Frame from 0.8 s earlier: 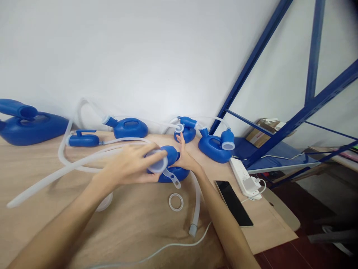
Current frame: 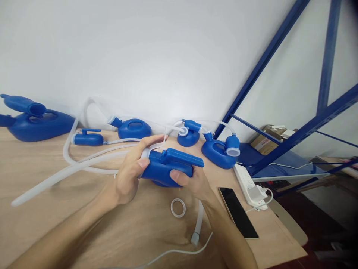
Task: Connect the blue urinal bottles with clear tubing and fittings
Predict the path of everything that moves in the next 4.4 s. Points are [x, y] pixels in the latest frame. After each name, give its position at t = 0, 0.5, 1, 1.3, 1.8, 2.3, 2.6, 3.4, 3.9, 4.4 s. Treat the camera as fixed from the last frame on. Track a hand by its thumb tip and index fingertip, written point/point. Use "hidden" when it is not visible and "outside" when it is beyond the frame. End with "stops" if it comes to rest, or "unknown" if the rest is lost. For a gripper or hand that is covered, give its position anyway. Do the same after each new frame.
clear lid with strap: [145, 158] [148, 160] [150, 168] [153, 172] [154, 177] [155, 177] [154, 173] [151, 173] [155, 175] [157, 177]
left hand: [150, 155]/[163, 136] [154, 160]/[168, 138] [163, 166]/[169, 158] [165, 167]/[168, 165] [168, 170]/[171, 163] [166, 172]/[171, 172] [174, 170]/[175, 165] [168, 171]/[170, 174] [169, 172]/[171, 176] [172, 184]/[177, 161]
right hand: [167, 170]/[166, 153] [171, 156]/[164, 142] [177, 149]/[163, 147] [173, 153]/[164, 152] [173, 162]/[165, 160] [174, 167]/[175, 161] [178, 170]/[179, 167] [179, 175]/[181, 173] [176, 173]/[180, 167] [176, 162]/[180, 163]

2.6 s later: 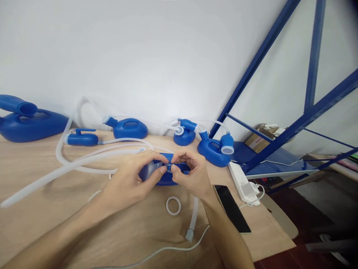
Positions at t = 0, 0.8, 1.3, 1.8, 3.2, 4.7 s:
blue receiver cup with white rim: [161, 164] [162, 165] [162, 167] [164, 170] [108, 135] [119, 148]
clear lid with strap: [148, 171] [144, 171] [148, 174] [150, 175] [83, 131] [65, 153]
long clear tube: [55, 174] [55, 174] [55, 174] [55, 174] hidden [6, 192]
left hand: [167, 167]/[168, 163] [161, 169]/[162, 171] [162, 170]/[164, 173] [165, 181]/[170, 159] [110, 132]/[103, 124] [115, 158]/[97, 124]
right hand: [170, 168]/[172, 164] [171, 172]/[173, 170] [169, 170]/[173, 164] [169, 160]/[172, 160] unknown

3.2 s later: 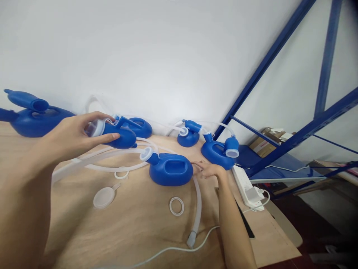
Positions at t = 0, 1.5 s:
blue receiver cup with white rim: [116, 134] [131, 147]
clear lid with strap: [94, 129] [84, 150]
left hand: [119, 131]/[112, 123] [128, 156]/[113, 123]

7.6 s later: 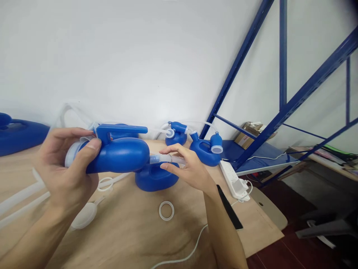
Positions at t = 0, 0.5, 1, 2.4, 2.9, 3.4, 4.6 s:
blue receiver cup with white rim: [114, 154] [119, 159] [118, 156] hidden [147, 142] [145, 140] [153, 154]
clear lid with strap: [72, 155] [78, 161] [78, 157] hidden [122, 141] [123, 135] [143, 142]
long clear tube: [20, 196] [19, 197] [18, 197] [13, 197] [17, 197] [35, 200] [42, 218]
left hand: [100, 142]/[89, 135] [104, 147]/[94, 141] [104, 143]/[95, 139] unknown
right hand: [161, 165]/[161, 153] [162, 170]/[152, 157] [158, 171]/[157, 148] [153, 168]/[154, 156] [169, 154]/[169, 142] [159, 157]/[164, 148] [158, 159]/[171, 179]

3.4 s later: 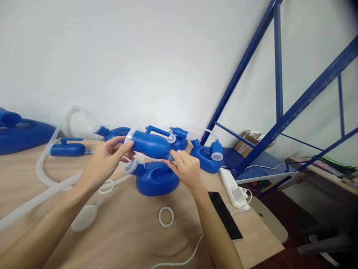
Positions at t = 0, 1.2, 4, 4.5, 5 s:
blue receiver cup with white rim: [150, 144] [157, 158] [178, 87] [157, 124] [156, 128]
clear lid with strap: [130, 139] [147, 146] hidden hidden hidden
blue urinal bottle with white fitting: [157, 180] [155, 180] [168, 108] [146, 139] [154, 145]
long clear tube: [42, 198] [47, 216] [32, 255] [62, 195] [71, 195]
left hand: [135, 138]/[134, 140] [142, 165]/[134, 170] [164, 98]/[157, 85] [149, 129]/[145, 119] [150, 142]/[146, 134]
right hand: [162, 161]/[167, 152] [161, 163]/[173, 184] [181, 202]/[173, 190] [166, 209]/[163, 201] unknown

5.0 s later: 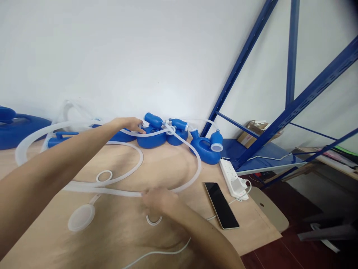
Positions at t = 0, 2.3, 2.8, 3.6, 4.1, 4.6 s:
long clear tube: [70, 187] [52, 179] stops
white plastic ring: [154, 217] [107, 170] [118, 164] [179, 126] [152, 139] [140, 150]
white plastic ring: [104, 176] [104, 176] [118, 161] [181, 121] [151, 136] [141, 147]
blue urinal bottle: [20, 131] hidden hidden [159, 171] [161, 173] [159, 175]
blue receiver cup: [7, 114] hidden hidden [168, 151] [160, 155] [161, 163]

